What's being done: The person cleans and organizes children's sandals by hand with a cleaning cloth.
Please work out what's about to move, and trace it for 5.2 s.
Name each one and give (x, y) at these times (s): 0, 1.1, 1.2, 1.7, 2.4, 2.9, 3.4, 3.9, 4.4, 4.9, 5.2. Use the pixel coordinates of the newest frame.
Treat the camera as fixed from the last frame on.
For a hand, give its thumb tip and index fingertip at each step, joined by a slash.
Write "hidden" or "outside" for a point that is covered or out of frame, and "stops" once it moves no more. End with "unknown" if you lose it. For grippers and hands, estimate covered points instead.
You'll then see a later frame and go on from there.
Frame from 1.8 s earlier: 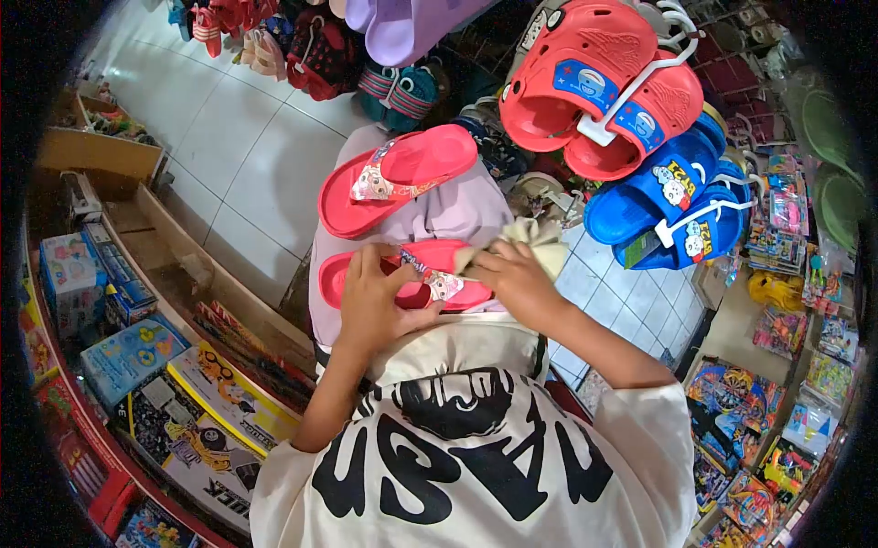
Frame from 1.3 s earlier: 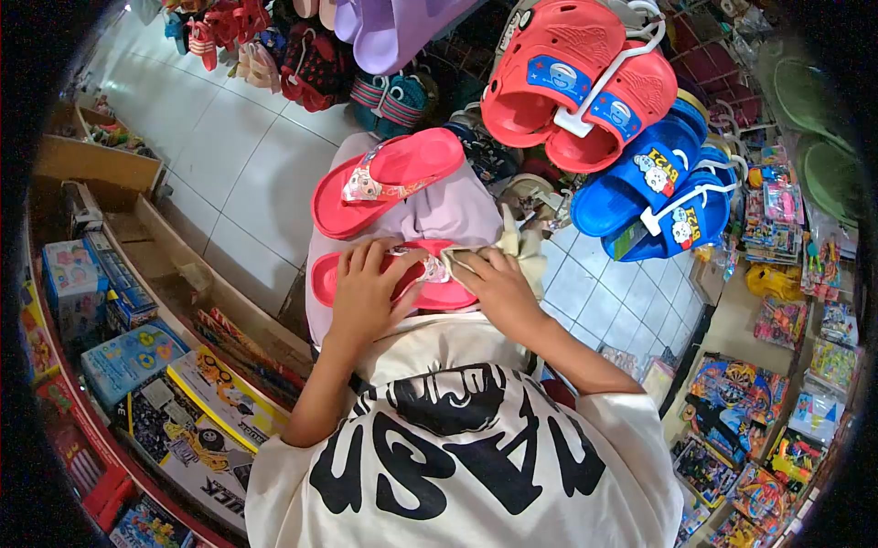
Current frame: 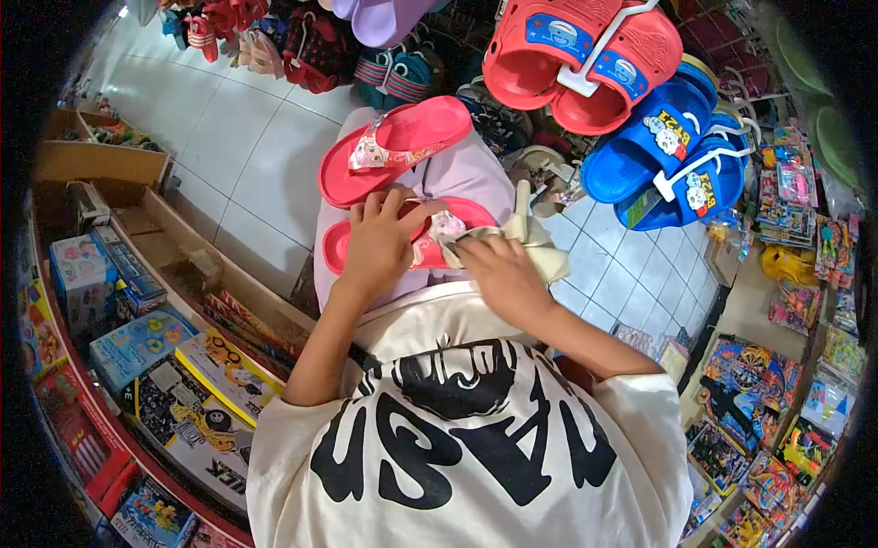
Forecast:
pink flip-flop with cartoon strap: (412, 236) (410, 238) (411, 239) (432, 236) (420, 201) (415, 232) (437, 249) (444, 247) (414, 260) stops
pink flip-flop with cartoon strap: (392, 149) (392, 149) (392, 149) (392, 149) (392, 149) (392, 149) (392, 149) (392, 149) (392, 149) (403, 155) (404, 189)
pale yellow cleaning cloth: (524, 241) (528, 223) (526, 227) (543, 227) (531, 199) (490, 194) (542, 208) (547, 186) (555, 223) (544, 210) (493, 181)
left hand: (404, 238)/(440, 208) (444, 259)/(425, 212) (440, 270)/(432, 211) (424, 269)/(434, 180) (396, 230)/(378, 169) (395, 264)/(379, 239) (400, 282)/(381, 252) (432, 264)/(417, 214) (392, 246)/(390, 192) (383, 196)/(390, 162) (384, 225)/(390, 135)
right hand: (478, 277)/(460, 250) (515, 267)/(494, 254) (525, 266)/(503, 254) (548, 231)/(536, 211) (534, 193)/(522, 170) (470, 239)/(449, 215) (554, 209)/(546, 192) (547, 212)/(538, 184) (573, 220)/(565, 199) (556, 204)/(546, 178) (445, 205)/(420, 188)

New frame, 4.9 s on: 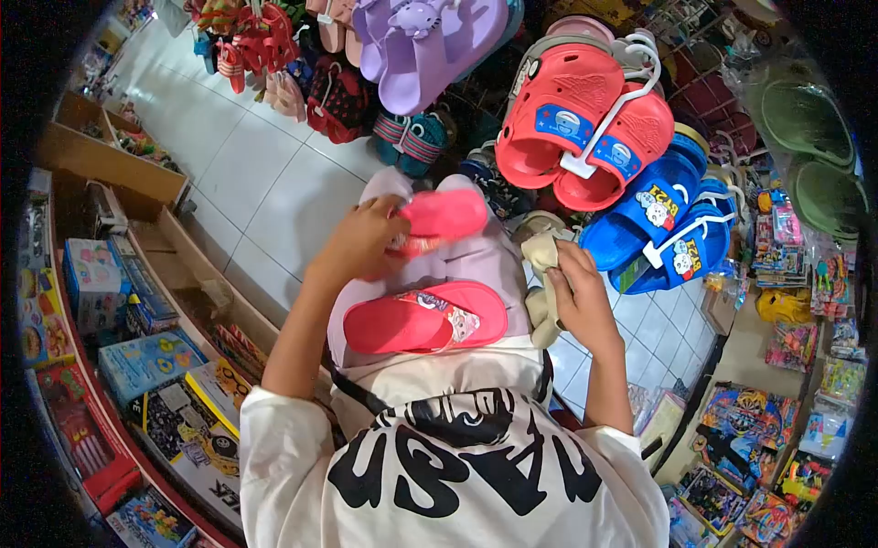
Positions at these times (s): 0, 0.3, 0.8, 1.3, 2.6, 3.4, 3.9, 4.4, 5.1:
pink flip-flop with cartoon strap: (418, 222) (418, 254) (422, 252) (418, 254) (417, 255) (422, 252) stops
pale yellow cleaning cloth: (542, 281) (498, 251) (479, 231) (487, 243) (484, 234) (475, 237) (480, 237) (510, 236) (497, 249)
left hand: (399, 259)/(406, 227) (398, 285)/(408, 204) (404, 286)/(413, 203) (401, 287)/(410, 202) (398, 290)/(408, 203) (427, 286)/(408, 205) (431, 284)/(412, 212) (429, 280)/(410, 217) (431, 285)/(415, 223)
right hand: (553, 275)/(546, 251) (454, 271)/(432, 254) (461, 266)/(444, 244) (444, 286)/(416, 250) (457, 286)/(428, 256) (472, 286)/(450, 251) (472, 273)/(460, 251) (491, 253)/(485, 237) (468, 286)/(460, 266)

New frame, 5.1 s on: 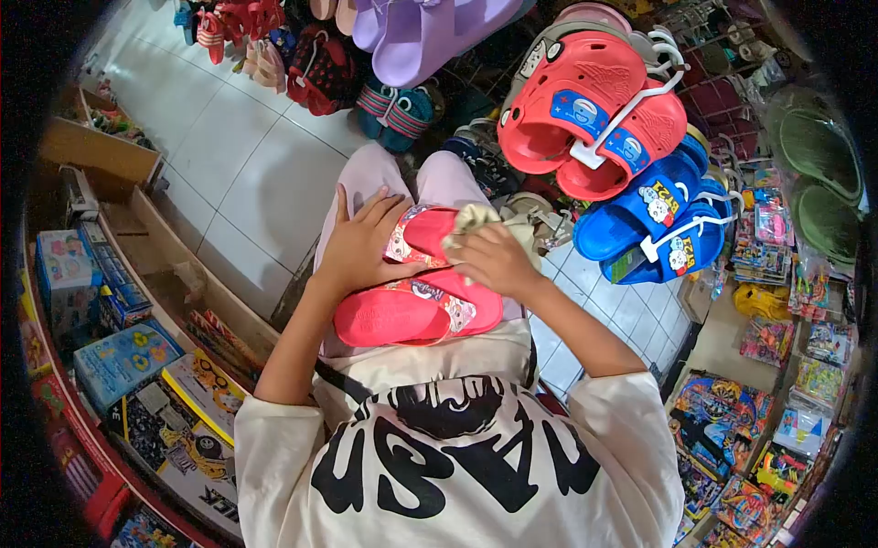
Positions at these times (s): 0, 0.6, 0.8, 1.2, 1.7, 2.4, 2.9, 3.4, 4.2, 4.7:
pale yellow cleaning cloth: (491, 233) (454, 210) (473, 199) (474, 218) (482, 221) (469, 226) (513, 234) (502, 228) (521, 219) (510, 213)
left hand: (422, 269)/(405, 203) (421, 266)/(394, 219) (422, 266)/(398, 230) (423, 272)/(404, 237) (390, 225)/(395, 199) (399, 229)/(414, 215) (398, 235)/(413, 216) (403, 237)/(413, 218) (399, 256)/(397, 213) (406, 265)/(413, 225)
right hand: (460, 271)/(453, 250) (444, 230)/(435, 215) (462, 201)/(453, 182) (458, 213)/(456, 202) (428, 271)/(417, 243) (427, 278)/(404, 257) (502, 277)/(482, 258) (486, 253)/(480, 242) (506, 247)/(506, 242) (476, 236)/(467, 220)

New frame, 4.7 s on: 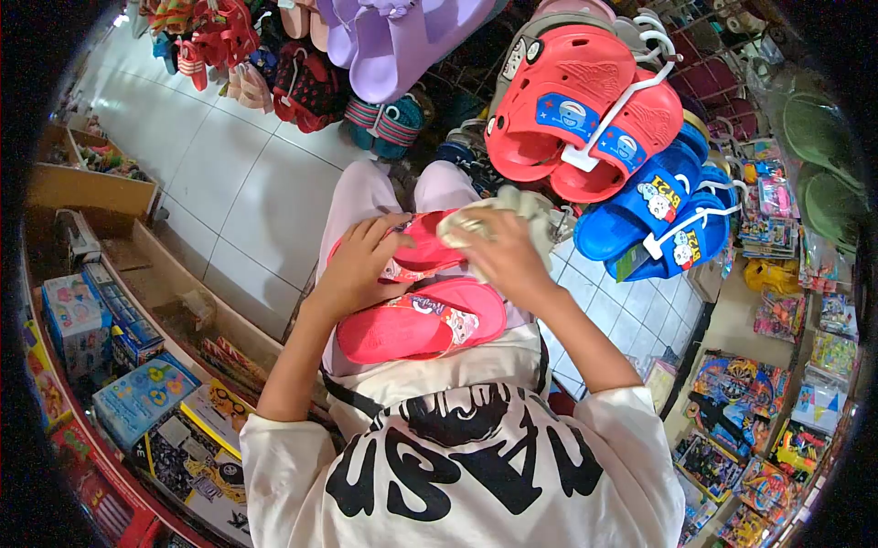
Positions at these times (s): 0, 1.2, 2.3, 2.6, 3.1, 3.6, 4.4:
pink flip-flop with cartoon strap: (414, 249) (410, 253) (404, 229) (415, 234) (414, 239) (424, 251) (377, 237)
pale yellow cleaning cloth: (505, 223) (501, 243) (520, 246) (521, 242) (518, 234) (505, 230) (519, 263)
left hand: (406, 284)/(408, 244) (409, 265)/(416, 212) (363, 240)/(365, 206) (384, 264)/(372, 205) (362, 243)/(363, 229) (381, 281)/(380, 249) (341, 267)/(322, 241)
right hand: (473, 250)/(462, 234) (505, 233)/(503, 219) (530, 232)/(532, 219) (530, 231)/(533, 218) (527, 227)/(527, 203) (513, 236)/(500, 208) (533, 248)/(521, 223)

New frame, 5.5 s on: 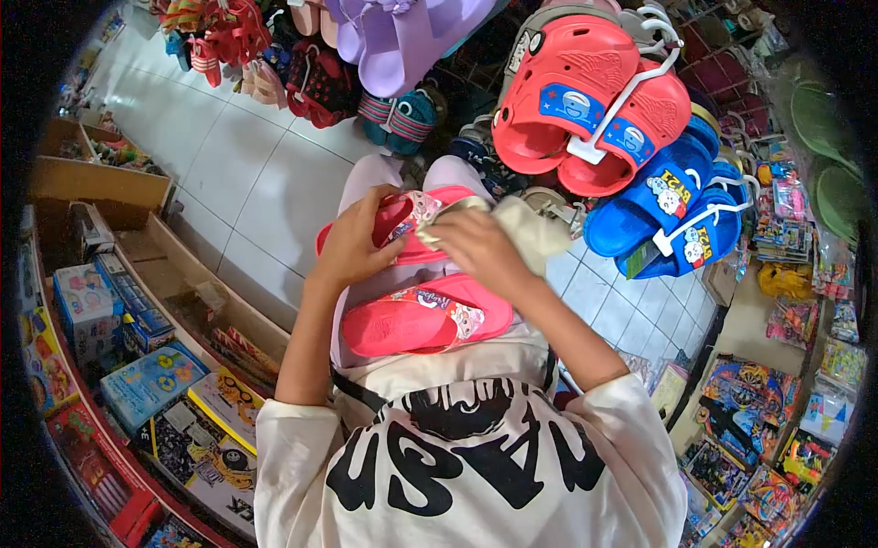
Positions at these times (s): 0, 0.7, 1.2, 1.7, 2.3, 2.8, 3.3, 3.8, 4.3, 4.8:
pink flip-flop with cartoon strap: (428, 315) (428, 315) (428, 315) (428, 315) (428, 315) (428, 315) (428, 321) (348, 165) (373, 184) (378, 248)
pink flip-flop with cartoon strap: (402, 227) (397, 232) (397, 232) (402, 234) (403, 239) (399, 238) (394, 234) (394, 234) (403, 232) (434, 272)
pale yellow cleaning cloth: (512, 230) (483, 229) (484, 224) (489, 222) (494, 214) (483, 217) (536, 278) (533, 279) (493, 278) (492, 282)
left hand: (407, 240)/(394, 192) (390, 224)/(400, 191) (390, 224)/(404, 190) (388, 235)/(408, 200) (395, 244)/(403, 235) (395, 242)/(402, 235) (445, 352)/(452, 308) (346, 159)/(365, 146) (370, 170)/(381, 145) (367, 230)/(361, 190)
right hand: (440, 254)/(426, 234) (437, 282)/(410, 250) (457, 251)/(451, 238) (461, 239)/(466, 238) (468, 211)/(471, 209) (469, 218)/(473, 215) (543, 241)/(542, 260) (546, 247)/(544, 262) (479, 260)/(474, 205) (458, 267)/(436, 243)

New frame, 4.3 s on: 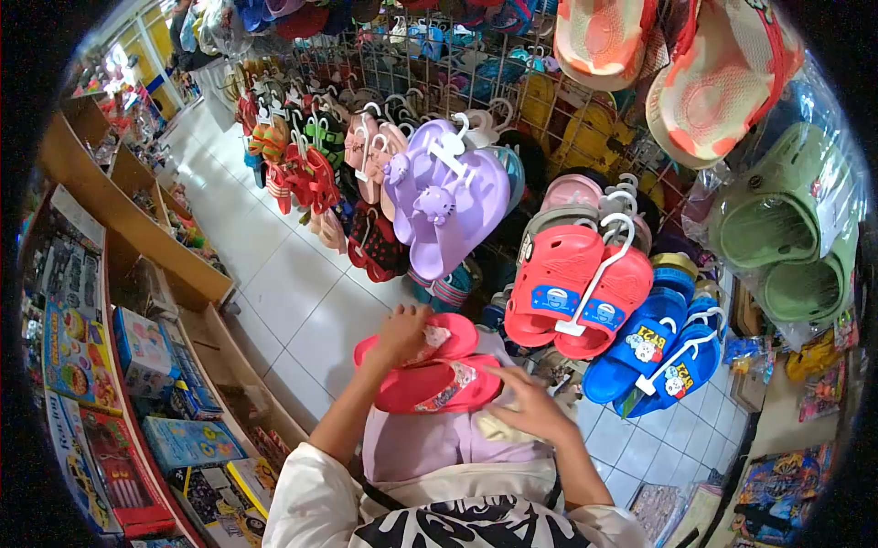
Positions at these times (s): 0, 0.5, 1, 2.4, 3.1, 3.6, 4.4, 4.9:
pink flip-flop with cartoon strap: (417, 342) (416, 395) (418, 421) (413, 417) (413, 417) (390, 410) (397, 424) (395, 424)
pink flip-flop with cartoon strap: (438, 385) (460, 418) (466, 438) (463, 421) stops
pale yellow cleaning cloth: (505, 423) (503, 427) (510, 425) (507, 137) stops
black plastic sandal hanger: hidden hidden hidden hidden hidden hidden (518, 354) (432, 365)
left hand: (415, 332)/(425, 313) (409, 381)/(408, 350) (418, 410)/(394, 378) (405, 140)/(392, 121) (381, 371)/(386, 366) (380, 363)/(382, 358) (391, 391)/(382, 374) (409, 438)/(378, 406)
right hand: (491, 410)/(490, 369) (474, 414)/(459, 396) (473, 413)/(474, 392) (549, 195)/(551, 155) (527, 379)/(526, 372) (534, 340)/(540, 335) (530, 353)/(534, 344) (434, 337)/(435, 326)

